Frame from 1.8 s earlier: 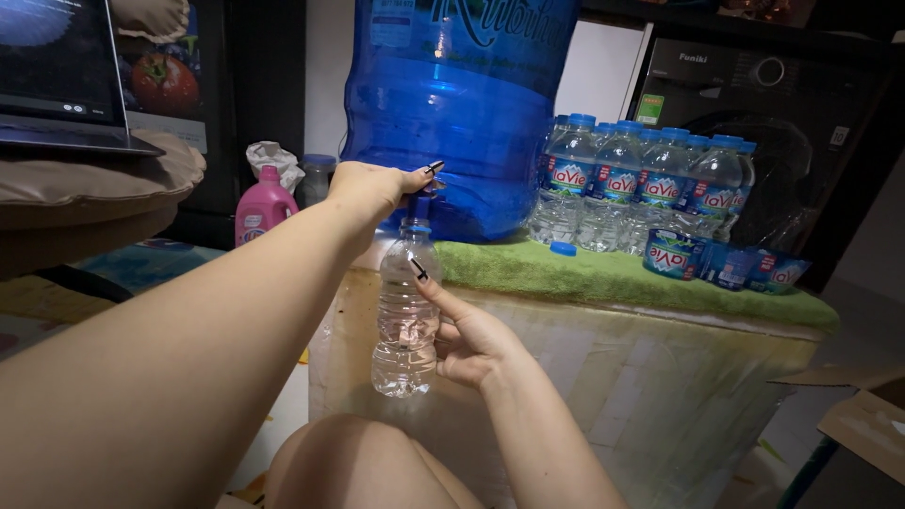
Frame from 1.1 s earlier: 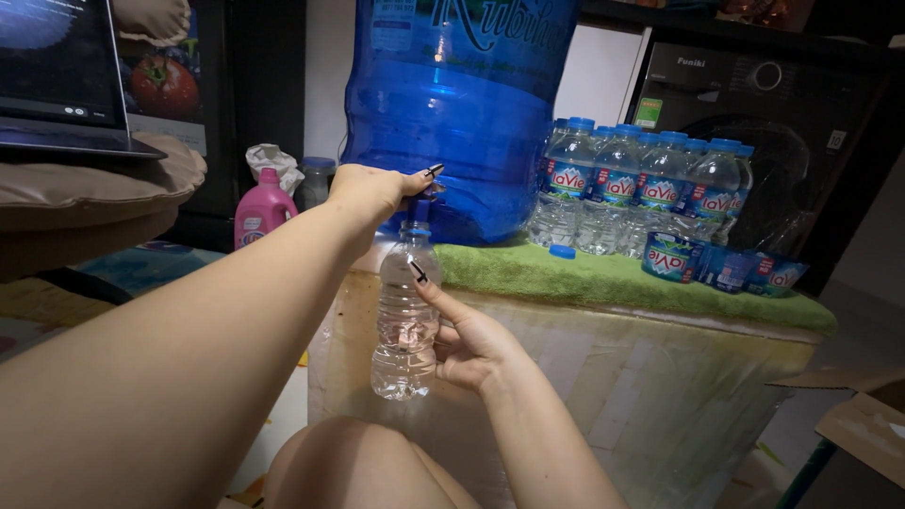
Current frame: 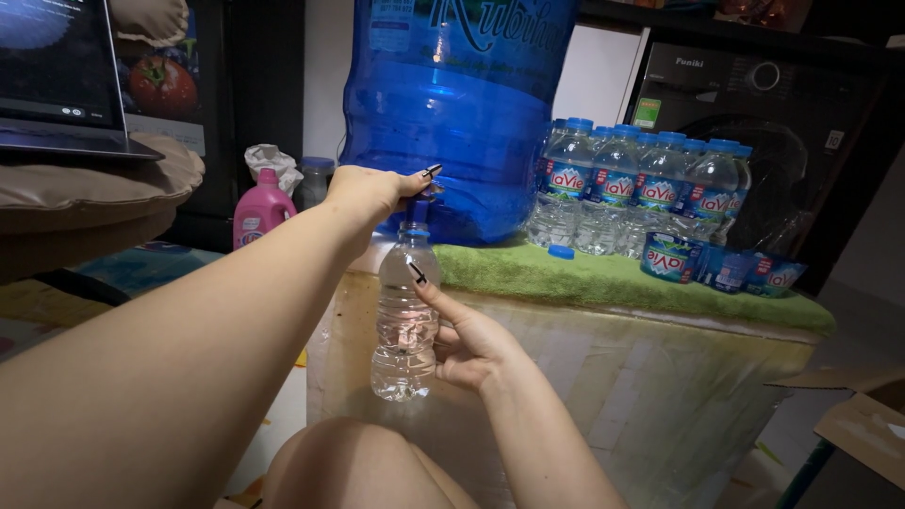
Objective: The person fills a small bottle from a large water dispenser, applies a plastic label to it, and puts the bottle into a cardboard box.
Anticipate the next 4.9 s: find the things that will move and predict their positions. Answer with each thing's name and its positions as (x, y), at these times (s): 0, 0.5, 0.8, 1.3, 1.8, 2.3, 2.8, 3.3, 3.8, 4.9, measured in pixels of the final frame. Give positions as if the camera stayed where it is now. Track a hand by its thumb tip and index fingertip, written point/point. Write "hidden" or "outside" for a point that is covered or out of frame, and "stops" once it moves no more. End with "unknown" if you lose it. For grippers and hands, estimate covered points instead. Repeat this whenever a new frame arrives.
small clear plastic bottle: (406, 315) (406, 315) (405, 316) (405, 315) (405, 317) (421, 360) (541, 317) (563, 323) (528, 320) (535, 230)
blue bottle cap: (561, 252) (561, 252) (561, 252) (561, 252) (561, 252) (561, 252) (491, 236) (513, 228) (547, 214) (564, 115)
left hand: (435, 174)/(415, 183) (432, 177)/(413, 184) (435, 177)/(414, 184) (430, 176)/(412, 181) (432, 178)/(414, 180) (455, 136)/(453, 140) (494, 222)/(491, 217) (524, 225)/(529, 211) (559, 212)/(544, 195) (530, 113)/(545, 122)
right hand: (418, 282)/(430, 306) (416, 281)/(425, 306) (416, 282)/(425, 306) (413, 284)/(423, 308) (411, 281)/(418, 307) (433, 339)/(424, 342) (554, 283)/(542, 298) (583, 292)/(573, 306) (528, 268)/(525, 286) (595, 186)/(521, 207)

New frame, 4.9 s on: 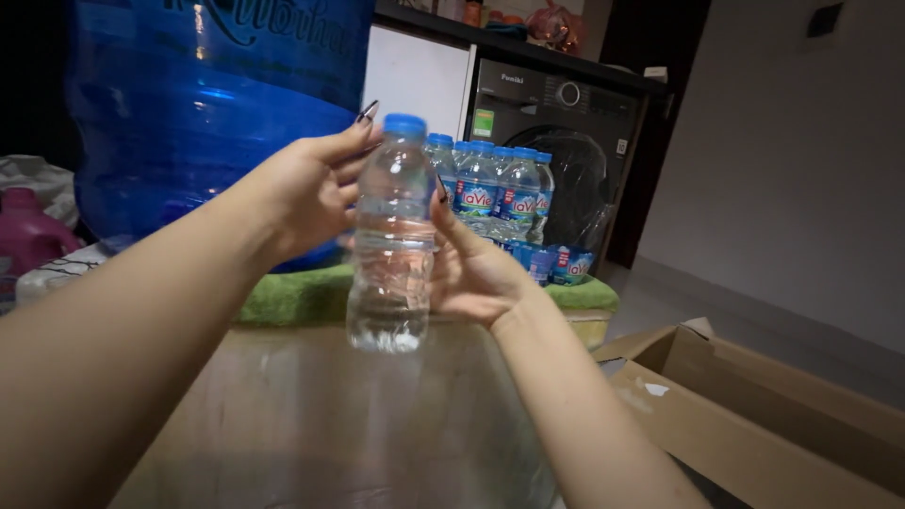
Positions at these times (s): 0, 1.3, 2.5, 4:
small clear plastic bottle: (393, 238) (407, 224) (411, 206) (411, 206)
blue bottle cap: (404, 126) (416, 142) (418, 130) (418, 130)
blue LaVie plastic label: hidden hidden (406, 263) (423, 243)
left hand: (373, 122)/(393, 132) (408, 139)/(409, 145) (395, 263)/(439, 223) (407, 213)/(411, 206)
right hand: (441, 192)/(379, 216) (397, 213)/(418, 203) (487, 250)/(433, 242) (437, 228)/(433, 226)

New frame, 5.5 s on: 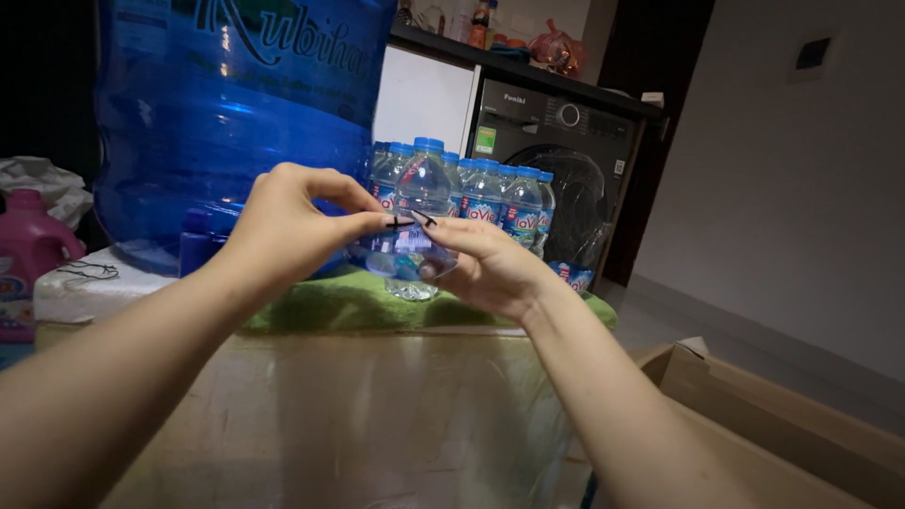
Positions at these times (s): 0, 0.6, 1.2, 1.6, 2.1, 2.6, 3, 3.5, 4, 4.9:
small clear plastic bottle: (420, 209) (420, 209) (420, 209) (420, 209) (420, 209) (410, 219) (422, 247) (417, 239) (403, 225) (440, 218)
blue bottle cap: (428, 144) (428, 144) (428, 144) (428, 144) (428, 144) (412, 142) (446, 164) (436, 152) (433, 129) (493, 127)
blue LaVie plastic label: (404, 249) (395, 224) (409, 234) (409, 204) (496, 188) (470, 218) (484, 238) (477, 232) (461, 217) (472, 179)
left hand: (383, 217)/(384, 212) (385, 190)/(388, 203) (393, 210)/(396, 209) (402, 178)/(403, 171) (353, 170)/(365, 177) (435, 242)/(408, 232) (396, 173)/(434, 231) (416, 202)/(425, 217) (382, 178)/(419, 217) (392, 207)/(469, 233)
right hand: (426, 227)/(411, 233) (409, 183)/(394, 196) (435, 204)/(420, 214) (450, 184)/(432, 189) (526, 119)/(514, 125) (469, 203)/(461, 186) (462, 212)/(468, 206) (458, 198)/(460, 193) (462, 214)/(465, 203) (486, 182)/(449, 155)

